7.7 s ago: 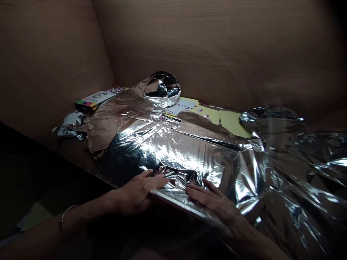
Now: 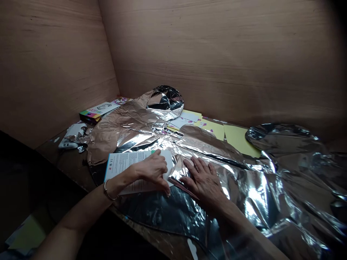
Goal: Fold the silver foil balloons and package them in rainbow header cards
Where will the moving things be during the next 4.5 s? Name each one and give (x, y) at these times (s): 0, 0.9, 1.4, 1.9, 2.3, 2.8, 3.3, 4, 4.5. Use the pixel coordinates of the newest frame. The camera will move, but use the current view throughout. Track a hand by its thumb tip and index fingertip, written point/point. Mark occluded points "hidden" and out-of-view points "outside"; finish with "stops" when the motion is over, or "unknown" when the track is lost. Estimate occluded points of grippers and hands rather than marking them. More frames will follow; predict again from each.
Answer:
folded silver foil balloon: (189, 178) (189, 178) (188, 185) (191, 184) (183, 186) (186, 197) (185, 197) (173, 189) (167, 188)
rainbow-topped balloon package: (138, 171) (137, 203) (136, 208) (136, 197) (134, 186) (137, 190) (134, 193) (141, 175) (145, 175)
left hand: (171, 196)/(158, 179) (173, 199)/(161, 187) (172, 208)/(164, 197) (169, 208)/(164, 198) (168, 207)/(177, 196) (168, 219)/(177, 202) (167, 224)/(168, 202) (143, 154)/(140, 148) (143, 176)/(140, 155)
right hand: (181, 178)/(184, 162) (184, 176)/(185, 162) (177, 192)/(171, 173) (179, 198)/(172, 180) (167, 197)/(161, 188) (171, 204)/(164, 188) (170, 211)/(164, 191) (165, 191)/(155, 182) (159, 184)/(151, 180)

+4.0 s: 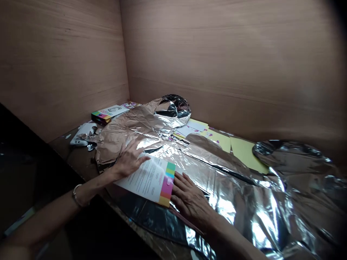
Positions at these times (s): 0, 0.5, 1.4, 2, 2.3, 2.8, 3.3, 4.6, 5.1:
rainbow-topped balloon package: (147, 178) (151, 178) (152, 182) (176, 139) (188, 139) (190, 150) (189, 154) (194, 207) (196, 204)
left hand: (152, 157)/(148, 151) (149, 179)/(147, 158) (148, 182)/(147, 158) (159, 144)/(156, 127) (199, 156)/(197, 150) (186, 170)/(189, 158) (184, 172)/(185, 164) outside/(190, 240) (194, 247)/(196, 235)
right hand: (172, 197)/(161, 186) (166, 188)/(158, 183) (178, 207)/(168, 189) (187, 167)/(182, 163) (196, 159)/(193, 160) (197, 159)/(193, 150) (199, 159)/(195, 159) outside/(196, 237) (218, 256)/(210, 234)

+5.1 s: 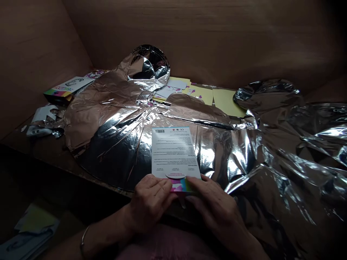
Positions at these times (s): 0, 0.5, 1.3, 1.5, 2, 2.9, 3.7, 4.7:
rainbow-topped balloon package: (175, 160) (174, 160) (168, 169) (169, 171) (180, 177) (166, 186) (157, 187) (160, 198)
left hand: (175, 194)/(176, 185) (172, 183)/(171, 183) (163, 221)/(171, 202) (156, 219)/(169, 203) (187, 176)/(193, 170) (201, 131)/(185, 136) (186, 149)/(179, 148) (173, 147)/(174, 142)
right hand: (196, 194)/(188, 180) (190, 182)/(185, 176) (184, 195)/(182, 190) (179, 216)/(176, 197) (222, 164)/(196, 163) (204, 140)/(182, 120) (186, 148)/(174, 139) unknown

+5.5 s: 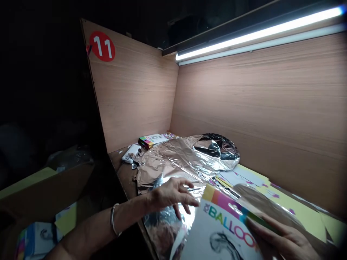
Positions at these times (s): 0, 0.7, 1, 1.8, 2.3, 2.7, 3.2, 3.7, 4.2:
rainbow-topped balloon package: (177, 165) (162, 139) (155, 137) hidden hidden hidden hidden hidden hidden
large flat silver foil balloon: (277, 224) (277, 224) (277, 224) (277, 224) (277, 224) (277, 224) outside outside hidden
left hand: (204, 212)/(199, 196) (151, 132)/(152, 134) (146, 130)/(146, 132) (215, 185)/(214, 183) (265, 240)/(261, 235) (255, 235)/(255, 231) (255, 236)/(255, 230) stops

